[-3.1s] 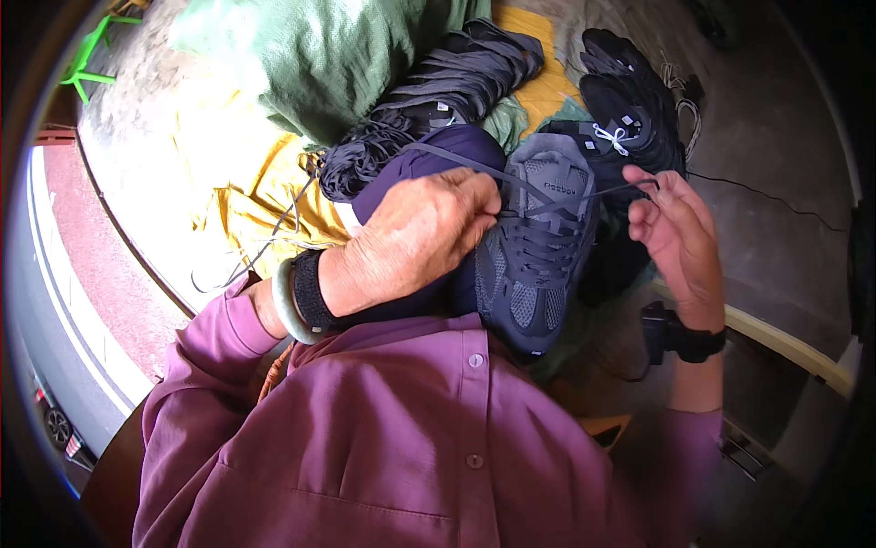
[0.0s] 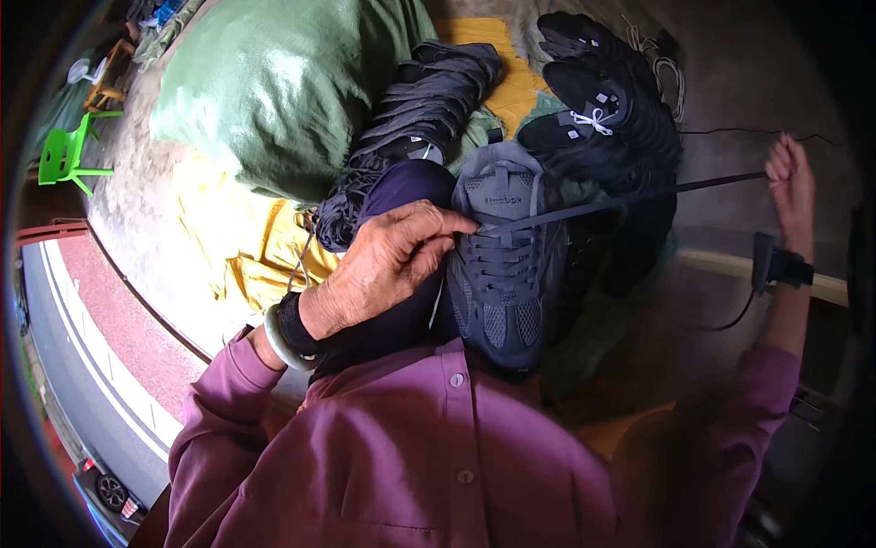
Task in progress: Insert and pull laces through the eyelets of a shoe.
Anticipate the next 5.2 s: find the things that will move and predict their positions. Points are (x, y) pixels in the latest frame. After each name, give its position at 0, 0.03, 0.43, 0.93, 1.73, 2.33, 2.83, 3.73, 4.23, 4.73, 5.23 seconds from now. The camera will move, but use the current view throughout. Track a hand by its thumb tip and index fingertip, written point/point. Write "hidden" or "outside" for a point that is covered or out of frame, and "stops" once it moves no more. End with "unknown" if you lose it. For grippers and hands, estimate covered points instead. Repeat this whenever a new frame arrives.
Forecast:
grey flat shoelace: (575, 211) (580, 214) (528, 225) (528, 223) (539, 230) (528, 231) (524, 232) (459, 211) (482, 216) (468, 223) (465, 229)
left hand: (441, 253)/(474, 239) (440, 254)/(473, 239) (430, 255)/(474, 236) (489, 205)/(500, 194) (518, 213)/(526, 198) (517, 218)/(526, 205) (512, 222)/(520, 210) (332, 208)/(333, 204) (445, 219)/(445, 210) (418, 224)/(419, 225) (424, 234)/(405, 230)
right hand: (790, 133)/(786, 141) (783, 141)/(778, 144) (688, 140)/(671, 138) (560, 219)/(558, 215) (566, 221)/(579, 222) (554, 220)/(564, 218) (542, 222)/(545, 180) (562, 211)/(535, 181) (524, 182)/(514, 171) (518, 194)/(513, 189) (427, 199)/(385, 172)

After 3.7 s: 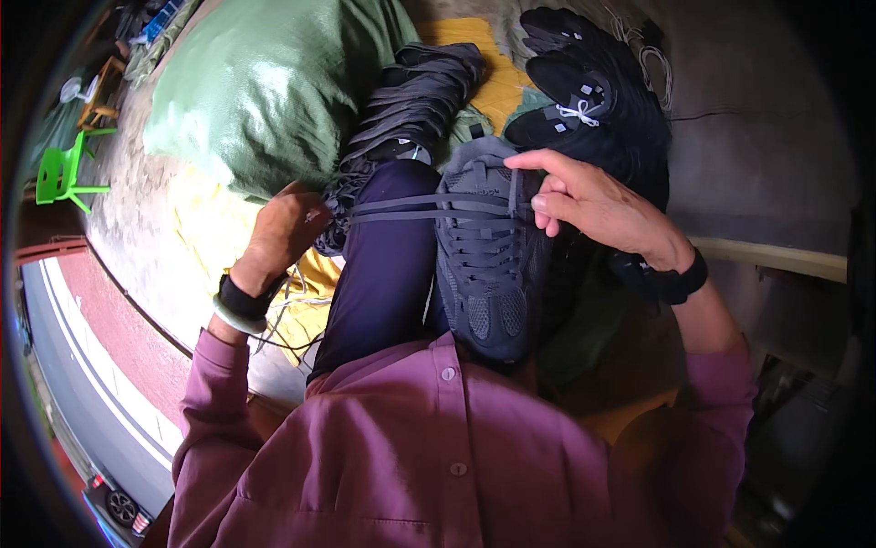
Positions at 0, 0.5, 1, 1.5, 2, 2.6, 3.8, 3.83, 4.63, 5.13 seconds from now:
grey sneaker: (489, 252) (486, 252) (486, 251) (471, 245) (478, 248) (481, 253) stops
grey flat shoelace: (445, 208) (465, 210) (451, 218) (446, 223) (444, 217) (445, 219) (463, 225) (464, 225) (477, 226) (470, 225)
left hand: (321, 213)/(321, 208) (428, 215)/(429, 206) (403, 222)/(404, 223) (406, 230)/(389, 228) (408, 239)/(391, 233) (423, 205)/(432, 174) (439, 222)/(441, 215) (440, 222)/(441, 215) (450, 228)/(449, 222) (452, 216)/(444, 210)
right hand: (542, 200)/(514, 173) (501, 174)/(492, 163) (496, 186)/(492, 181) (408, 195)/(367, 173) (458, 180)/(463, 178) (466, 187)/(468, 186) (480, 201)/(481, 193) (480, 201)/(481, 193) (493, 208)/(488, 198) (478, 208)/(476, 200)

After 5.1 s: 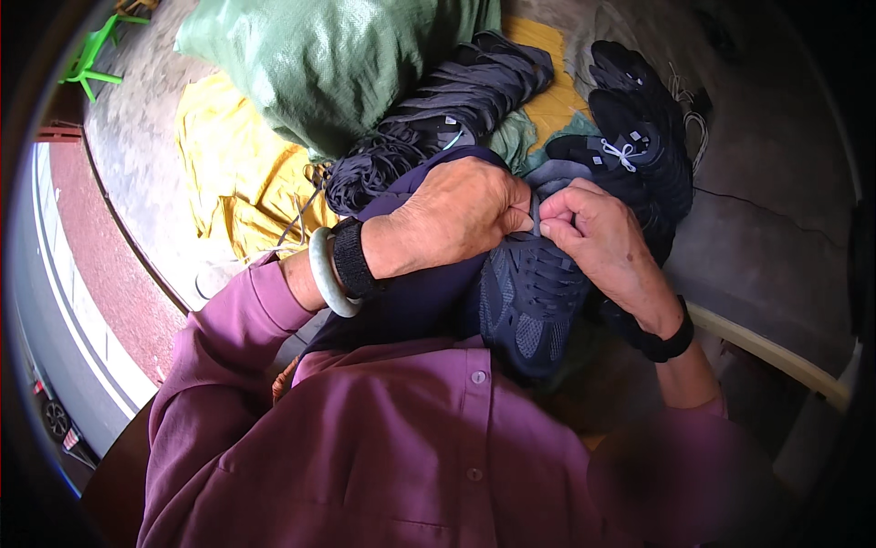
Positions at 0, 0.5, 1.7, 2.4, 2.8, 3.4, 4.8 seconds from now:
grey sneaker: (535, 274) (552, 271) (562, 286) (562, 286) (562, 286) (552, 282) (546, 280)
grey flat shoelace: (534, 238) (551, 236) (545, 277) (520, 244) (523, 238) (527, 253) (537, 254)
left hand: (519, 224)/(511, 214) (527, 198)/(528, 199) (469, 247)/(455, 248) (460, 267)/(453, 256) (431, 267)/(426, 257) (512, 254)/(520, 230) (527, 247)/(523, 238)
right hand: (548, 226)/(548, 217) (644, 194)/(651, 193) (512, 209)/(471, 157) (546, 218)/(534, 216) (601, 236)/(598, 235) (544, 251)/(545, 246) (550, 248)/(547, 220)

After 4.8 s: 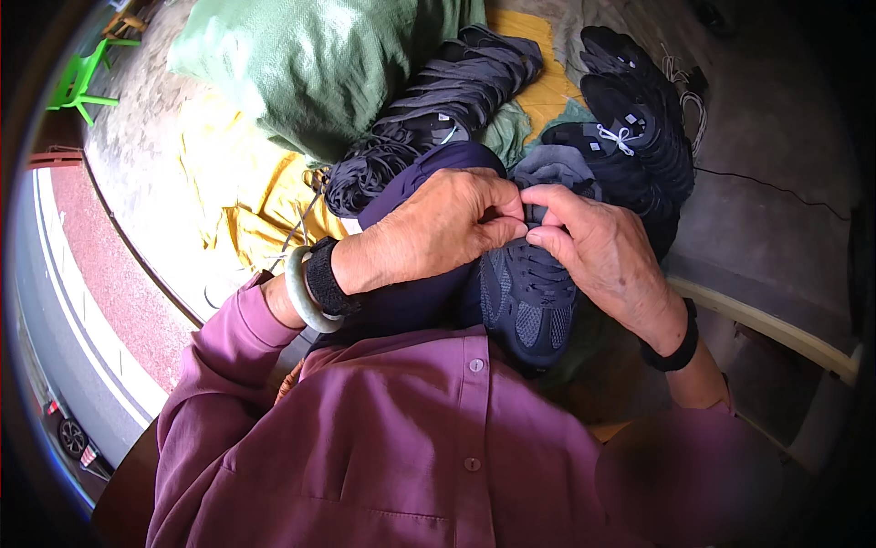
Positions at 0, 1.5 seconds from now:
left hand: (517, 235)/(512, 226) (498, 224)/(494, 216)

